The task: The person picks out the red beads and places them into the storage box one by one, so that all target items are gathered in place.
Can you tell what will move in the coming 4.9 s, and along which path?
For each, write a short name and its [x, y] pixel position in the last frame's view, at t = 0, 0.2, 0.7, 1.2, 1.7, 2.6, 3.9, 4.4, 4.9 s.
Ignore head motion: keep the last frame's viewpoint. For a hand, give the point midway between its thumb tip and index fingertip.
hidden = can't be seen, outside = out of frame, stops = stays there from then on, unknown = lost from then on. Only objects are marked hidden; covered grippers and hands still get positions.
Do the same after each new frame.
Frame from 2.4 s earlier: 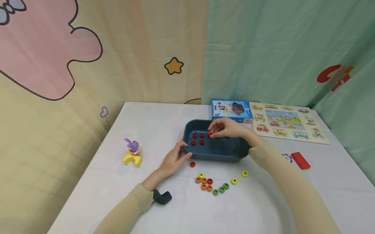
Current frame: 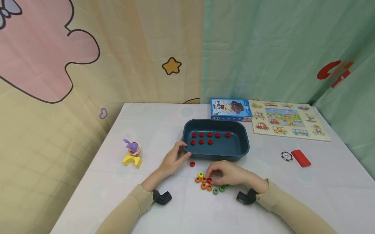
red bead: [209, 180] [209, 180] [212, 170] [220, 137] [218, 141] stops
red bead: [192, 164] [192, 164] [192, 164] [192, 164] [192, 164] [192, 164] [195, 169] [196, 174] [198, 171]
right hand: [208, 182] [207, 182] [212, 172] [220, 138] [216, 141] [220, 135] [193, 171] [194, 176] [196, 172]

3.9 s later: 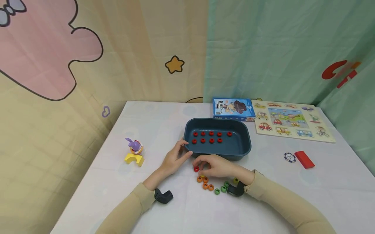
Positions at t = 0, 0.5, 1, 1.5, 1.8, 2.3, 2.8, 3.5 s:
red bead: [196, 169] [197, 174] [199, 171] [228, 137] [229, 138] [228, 140] stops
right hand: [194, 170] [195, 176] [197, 172] [226, 138] stops

